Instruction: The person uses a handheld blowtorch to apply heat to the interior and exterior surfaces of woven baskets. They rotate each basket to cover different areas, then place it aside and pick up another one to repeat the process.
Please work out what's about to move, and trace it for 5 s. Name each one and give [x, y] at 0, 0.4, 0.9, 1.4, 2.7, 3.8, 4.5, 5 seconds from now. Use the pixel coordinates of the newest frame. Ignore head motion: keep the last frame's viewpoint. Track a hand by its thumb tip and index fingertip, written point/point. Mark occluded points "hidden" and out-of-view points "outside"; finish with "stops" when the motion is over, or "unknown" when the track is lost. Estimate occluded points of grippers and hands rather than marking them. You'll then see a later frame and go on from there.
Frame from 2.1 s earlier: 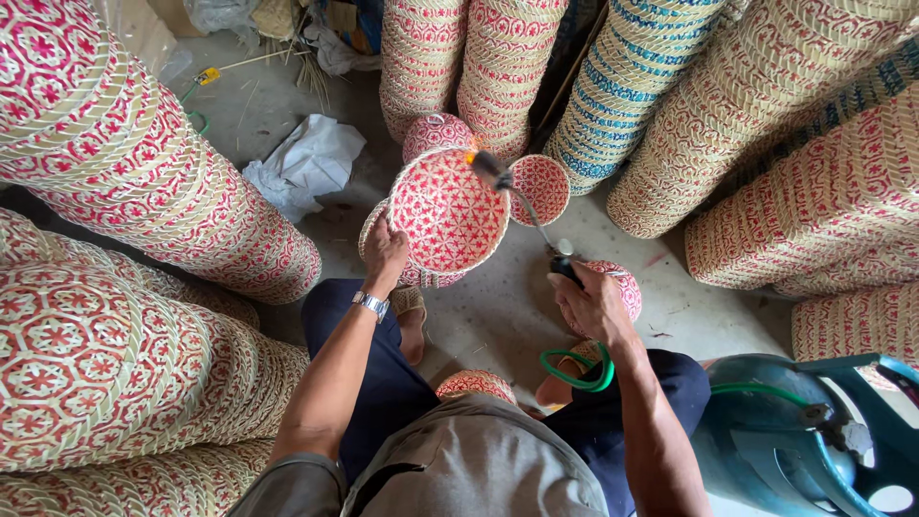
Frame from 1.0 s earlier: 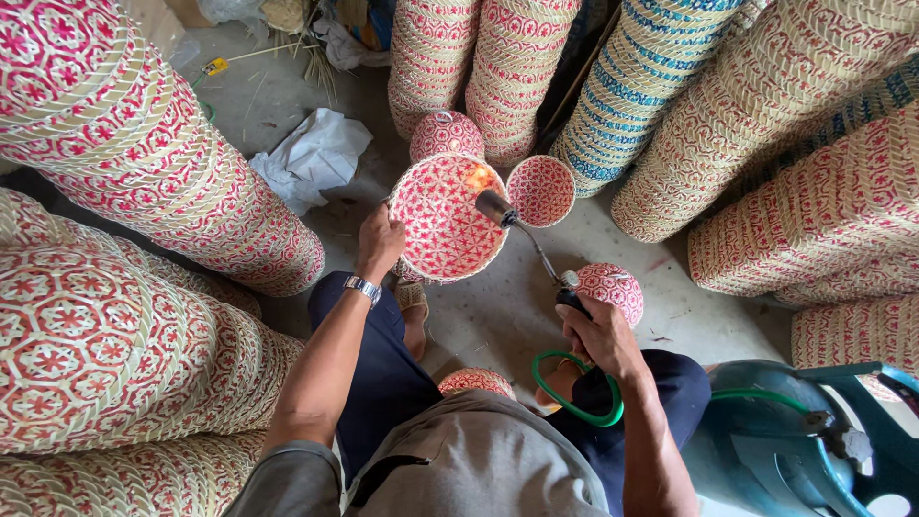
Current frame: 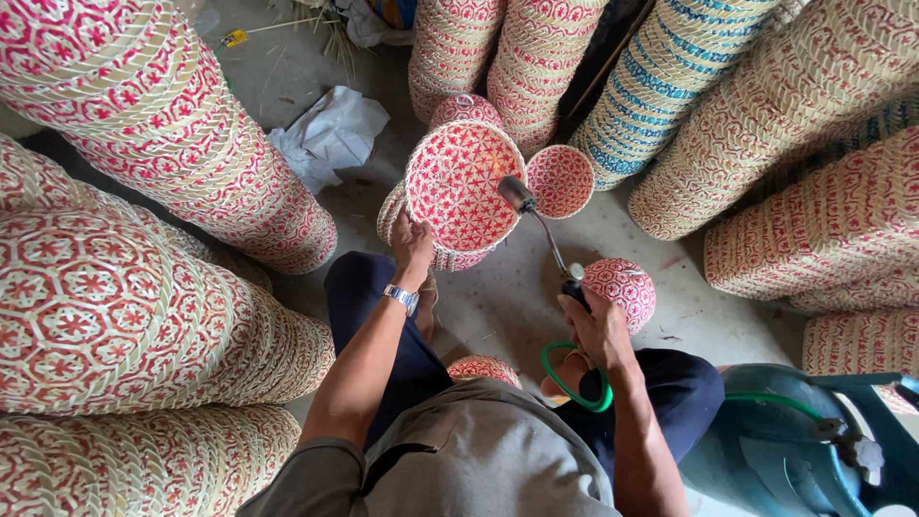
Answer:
handheld gas blowtorch: [554, 250] [526, 263] [587, 217] [573, 204] [535, 270] [557, 278] [575, 250] [570, 243]
red-patterned woven basket: [465, 187] [465, 180] [501, 226] [528, 301] [450, 193] [443, 169] [453, 185] [467, 216]
left hand: [422, 222]/[415, 207] [426, 224]/[409, 199] [485, 278]/[476, 260] [499, 242]/[492, 215] [434, 245]/[410, 223] [407, 214]/[400, 201] [407, 208]/[405, 195] [420, 216]/[415, 210]
right hand: [564, 299]/[569, 313] [553, 306]/[559, 310] [552, 258]/[569, 271] [578, 274]/[596, 269] [548, 320]/[558, 316] [574, 322]/[579, 343] [588, 301]/[591, 328] [581, 285]/[586, 312]

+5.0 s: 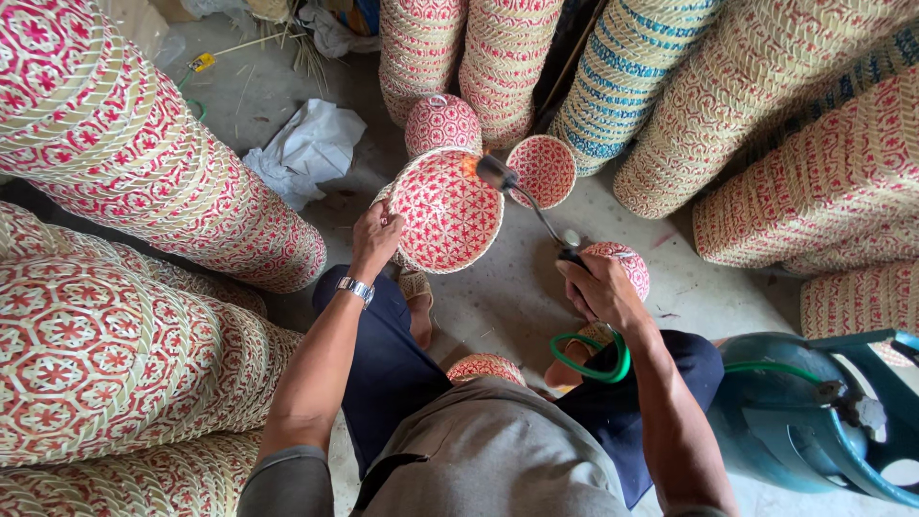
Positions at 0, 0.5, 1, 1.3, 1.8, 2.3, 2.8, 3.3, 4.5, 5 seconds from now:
handheld gas blowtorch: [546, 224] [575, 198] [564, 199] [577, 225] [568, 222] [541, 257] [552, 244] [555, 230] [522, 261] [544, 254]
red-patterned woven basket: [445, 210] [480, 234] [485, 236] [439, 209] [402, 183] [401, 162] [400, 161] [402, 174] [401, 186] [403, 170]
left hand: [397, 214]/[393, 209] [418, 230]/[412, 243] [495, 304]/[492, 291] [402, 215]/[411, 213] [325, 195]/[343, 180] [335, 190]/[355, 174] [331, 180]/[343, 167] [336, 183]/[347, 189] [357, 193]/[363, 180] [345, 186]/[351, 171]
right hand: [560, 264]/[568, 291] [561, 248]/[570, 265] [552, 244]/[556, 262] [606, 271]/[607, 296] [604, 276]/[610, 305] [580, 299]/[585, 324] [582, 294]/[585, 315] [590, 271]/[598, 295] [562, 294]/[574, 310] [581, 288]/[591, 308]

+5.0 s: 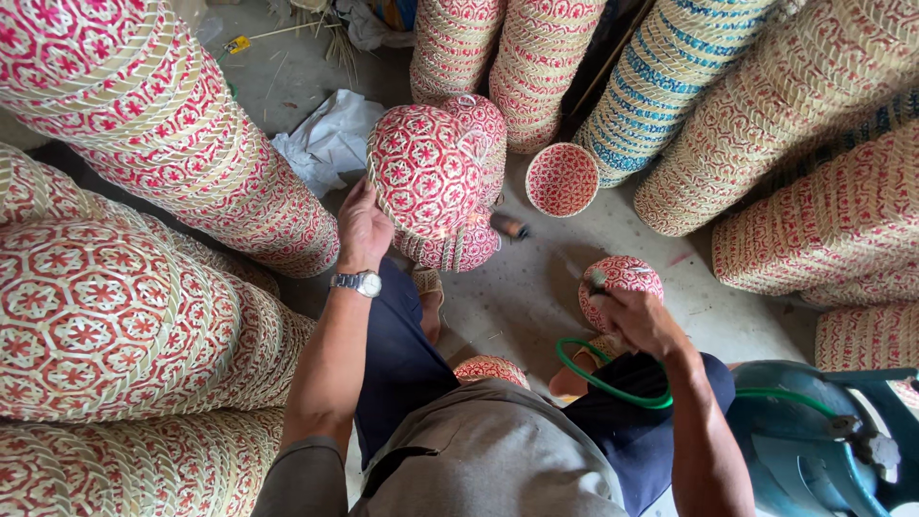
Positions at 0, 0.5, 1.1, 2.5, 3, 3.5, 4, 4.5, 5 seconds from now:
handheld gas blowtorch: [560, 263] [604, 211] [547, 263] [623, 211] [607, 202] [601, 200] [597, 195] [645, 203] [682, 209]
red-patterned woven basket: [425, 171] [441, 195] [417, 157] [424, 171] [338, 215] [352, 264] [361, 251] stops
red-patterned woven basket: [491, 372] [491, 372] [491, 372] [491, 372] [491, 372] [491, 372] [491, 372] [491, 372] [505, 350]
left hand: [367, 182]/[374, 168] [370, 184]/[380, 172] [372, 182]/[375, 169] [365, 193]/[361, 177] [289, 251]/[287, 233] [307, 292]/[311, 282] [385, 336]/[389, 340] [378, 248]/[364, 232] [501, 329]/[496, 315]
right hand: [596, 299]/[604, 320] [636, 258]/[642, 284] [593, 299]/[600, 321] [636, 270]/[630, 291] [619, 262]/[613, 286] [617, 259]/[614, 282] [611, 250]/[608, 272] [641, 265]/[641, 280] [666, 266]/[663, 267]

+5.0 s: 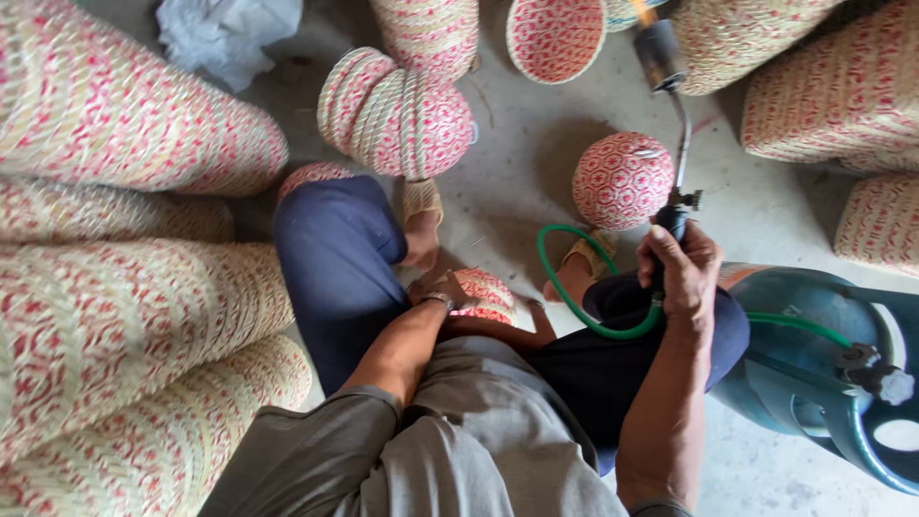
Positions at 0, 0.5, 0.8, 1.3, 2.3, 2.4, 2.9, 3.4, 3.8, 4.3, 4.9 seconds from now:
handheld gas blowtorch: [682, 151] [656, 141] [682, 140] [642, 149] [609, 192] [572, 228] [570, 209] [583, 195] [576, 195] [553, 194] [537, 201]
red-patterned woven basket: [480, 297] [485, 288] [487, 209] [517, 217] [423, 142] [410, 129] [410, 127] [429, 157] [430, 164] [446, 177] [441, 163]
left hand: [475, 272]/[470, 256] [459, 268]/[461, 260] [442, 218]/[445, 214] [454, 239]/[460, 230] [402, 189]/[391, 166] [397, 184]/[377, 155] [391, 185]/[370, 155] [385, 191]/[373, 155] [379, 193]/[370, 163] [396, 196]/[389, 164] [407, 204]/[399, 180]
right hand: [656, 227]/[652, 225] [635, 221]/[637, 231] [650, 222]/[651, 233] [592, 236]/[616, 232] [615, 279]/[615, 303] [600, 296]/[603, 313] [594, 273]/[597, 294] [609, 254]/[613, 285] [607, 252]/[610, 283] [573, 255]/[581, 280] [552, 264]/[557, 275]

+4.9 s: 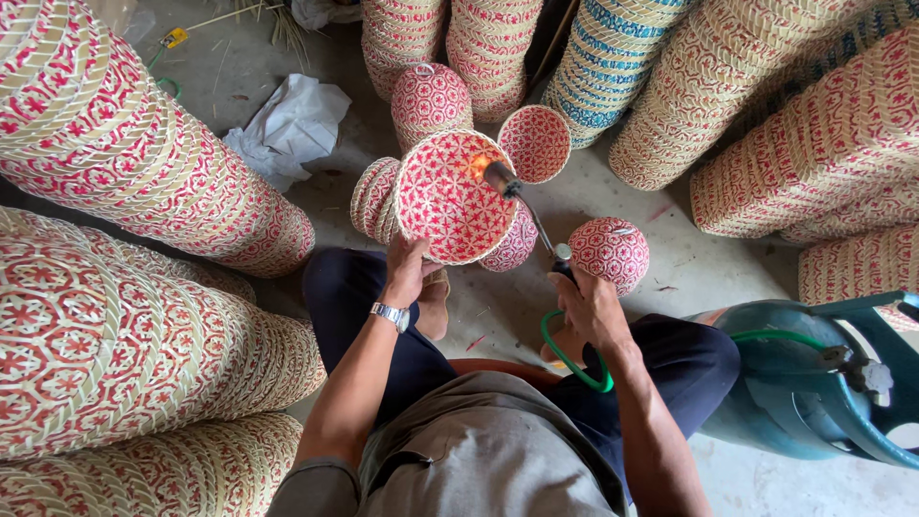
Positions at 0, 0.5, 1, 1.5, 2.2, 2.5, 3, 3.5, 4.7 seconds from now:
handheld gas blowtorch: [537, 225] [572, 184] [560, 180] [509, 240] [507, 243] [509, 237] [516, 257] [504, 222] [555, 235]
red-patterned woven basket: [457, 197] [477, 216] [514, 274] [481, 212] [422, 168] [431, 169] [398, 159] [446, 183] [430, 202]
left hand: [426, 240]/[420, 222] [470, 272]/[468, 254] [457, 254]/[457, 246] [437, 250]/[438, 229] [408, 232]/[388, 207] [414, 237]/[385, 208] [391, 223]/[365, 205] [408, 234]/[388, 214] [380, 187]/[374, 185]
right hand: [552, 278]/[558, 291] [539, 250]/[563, 252] [570, 251]/[587, 243] [537, 301]/[540, 293] [535, 307]/[539, 297] [528, 296]/[535, 294] [549, 322]/[545, 306] [528, 279]/[534, 283] [577, 284]/[580, 310]

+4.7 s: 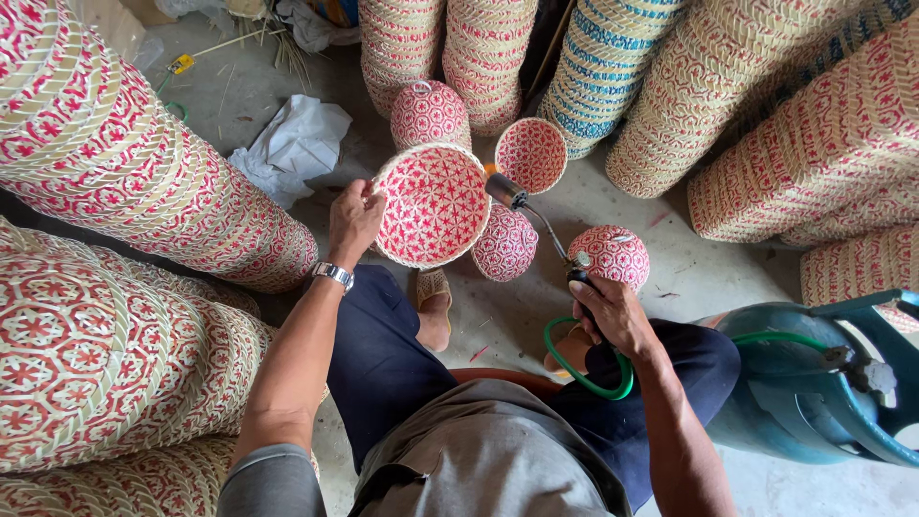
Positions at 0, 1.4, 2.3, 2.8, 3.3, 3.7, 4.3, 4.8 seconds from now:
handheld gas blowtorch: [551, 234] [540, 253] [560, 224] [541, 229] [542, 239] [538, 237] [523, 246] [512, 215]
red-patterned woven basket: [428, 205] [412, 203] [409, 207] [403, 185] [397, 169] [392, 169] [404, 173] [428, 186]
left hand: [378, 192]/[372, 191] [409, 175]/[391, 154] [342, 190]/[353, 190] [328, 194]/[344, 182] [333, 199]/[350, 182] [330, 188]/[341, 180] [353, 183]/[362, 186] [383, 190]/[388, 185]
right hand: [574, 283]/[579, 308] [575, 302]/[582, 326] [597, 268]/[600, 286] [587, 280]/[593, 306] [575, 297]/[581, 322] [575, 289]/[582, 314] [568, 294]/[575, 310] [563, 272]/[574, 286]

